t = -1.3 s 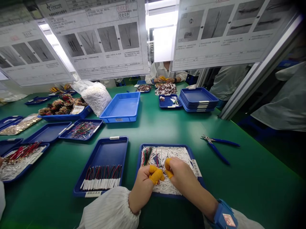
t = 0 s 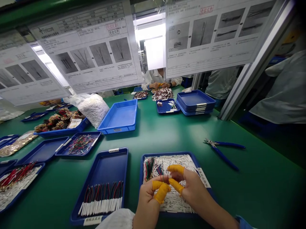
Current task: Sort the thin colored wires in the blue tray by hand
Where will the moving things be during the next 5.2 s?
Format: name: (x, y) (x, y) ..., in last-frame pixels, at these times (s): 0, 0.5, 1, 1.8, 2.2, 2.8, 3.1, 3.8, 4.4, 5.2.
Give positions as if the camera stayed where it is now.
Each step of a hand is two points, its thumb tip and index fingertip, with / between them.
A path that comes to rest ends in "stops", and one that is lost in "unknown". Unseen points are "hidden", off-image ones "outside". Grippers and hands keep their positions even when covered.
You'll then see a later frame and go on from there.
thin colored wire set with white sleeves: (167, 178) (171, 180) (169, 179) (171, 181) (172, 182) (174, 187) (175, 188) stops
left hand: (169, 187)/(173, 187) (175, 194)/(179, 195) (169, 188)/(172, 186) (171, 192)/(174, 191) (170, 191)/(174, 191) (171, 196)/(174, 199) (173, 198)/(174, 202) (173, 200)/(174, 205) (172, 201)/(176, 202) (174, 198)/(176, 204)
right hand: (172, 181)/(167, 172) (174, 183)/(169, 177) (178, 166)/(180, 161) (182, 166)/(183, 160) (179, 171)/(181, 165) (181, 168)/(183, 159) (181, 170)/(182, 164) (179, 171)/(179, 166) (176, 176)/(175, 170) (182, 167)/(182, 161)

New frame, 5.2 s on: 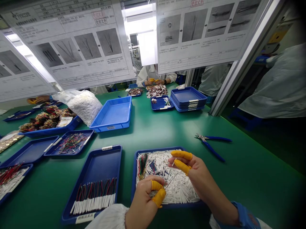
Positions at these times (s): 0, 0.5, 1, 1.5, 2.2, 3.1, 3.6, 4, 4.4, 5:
thin colored wire set with white sleeves: (167, 183) (165, 179) (164, 176) (162, 178) (161, 177) (163, 178) (161, 177) (162, 179) (161, 177) (163, 176)
left hand: (165, 191)/(167, 196) (165, 190)/(168, 192) (164, 187)/(168, 188) (167, 188)/(168, 193) (166, 188)/(167, 191) (163, 188)/(165, 193) (167, 192)/(164, 195) (164, 190)/(161, 194) (160, 187)/(164, 194) (163, 188)/(163, 197)
right hand: (172, 161)/(172, 155) (165, 175)/(164, 164) (161, 183)/(161, 180) (158, 184)/(157, 179) (159, 182)/(161, 180) (161, 182)/(160, 183) (163, 188)/(159, 182) (166, 184)/(163, 186) (168, 184)/(163, 187) (170, 186)/(163, 182)

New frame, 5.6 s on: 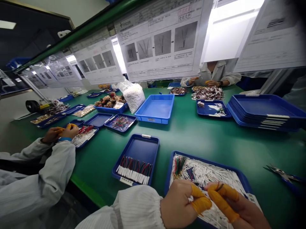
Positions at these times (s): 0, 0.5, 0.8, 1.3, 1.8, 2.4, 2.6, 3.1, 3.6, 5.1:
thin colored wire set with white sleeves: (207, 190) (209, 193) (169, 185) (139, 178) hidden hidden hidden hidden hidden hidden
left hand: (214, 205)/(209, 213) (210, 206)/(212, 208) (167, 189)/(169, 190) (138, 183)/(142, 179) (189, 199)/(192, 201) (200, 195)/(204, 198) (208, 210)/(212, 216) (209, 196)/(210, 202) (209, 199)/(204, 201) (212, 206)/(207, 214)
right hand: (220, 209)/(207, 190) (219, 197)/(213, 185) (215, 199)/(210, 187) (214, 201)/(202, 185) (208, 194)/(194, 191) (220, 185)/(214, 179) (218, 182)/(214, 167) (207, 187)/(208, 184) (203, 190)/(204, 187) (220, 184)/(217, 182)

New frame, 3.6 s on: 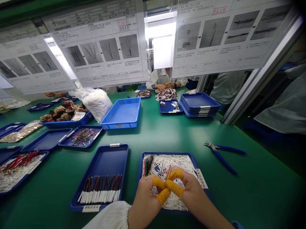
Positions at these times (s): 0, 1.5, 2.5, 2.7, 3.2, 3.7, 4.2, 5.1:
left hand: (171, 191)/(168, 194) (173, 196)/(170, 205) (167, 187)/(166, 196) (167, 187)/(166, 197) (168, 189)/(167, 198) (168, 186)/(172, 185) (167, 185)/(170, 180) (165, 184)/(167, 177)
right hand: (165, 184)/(166, 181) (174, 175)/(173, 173) (186, 185)/(180, 186) (186, 185)/(180, 186) (183, 185)/(178, 189) (175, 184)/(172, 184) (172, 184)/(169, 182) (175, 172)/(174, 168)

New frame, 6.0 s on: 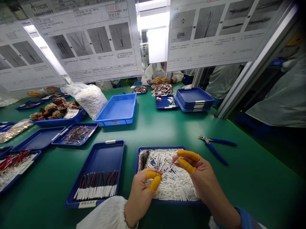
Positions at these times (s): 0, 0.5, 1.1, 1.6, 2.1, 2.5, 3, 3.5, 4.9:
thin colored wire set with white sleeves: (159, 168) (159, 168) (163, 174) stops
left hand: (160, 178)/(163, 177) (160, 179)/(164, 178) (162, 183)/(165, 185) (163, 182)/(166, 184) (163, 186)/(165, 188) (164, 187)/(166, 190) (165, 185)/(166, 189) (167, 183)/(168, 185) (166, 185)/(166, 186)
right hand: (177, 161)/(178, 154) (171, 166)/(170, 159) (176, 160)/(177, 154) (170, 170)/(169, 162) (176, 160)/(176, 155) (175, 163)/(175, 157) (168, 172)/(166, 162) (163, 176)/(161, 177) (168, 182)/(163, 177)

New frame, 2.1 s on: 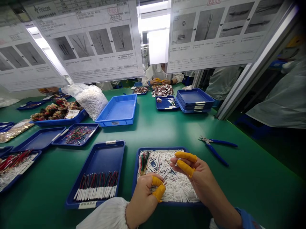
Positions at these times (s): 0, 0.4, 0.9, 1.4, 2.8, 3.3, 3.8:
left hand: (163, 187)/(166, 190) (164, 188)/(166, 192) (165, 186)/(166, 190) (167, 184)/(169, 186) (167, 187)/(167, 187) stops
right hand: (177, 161)/(176, 156) (176, 164)/(175, 158) (168, 173)/(166, 163) (163, 177)/(162, 178) (168, 183)/(163, 178) (167, 187)/(161, 182) (170, 185)/(165, 186)

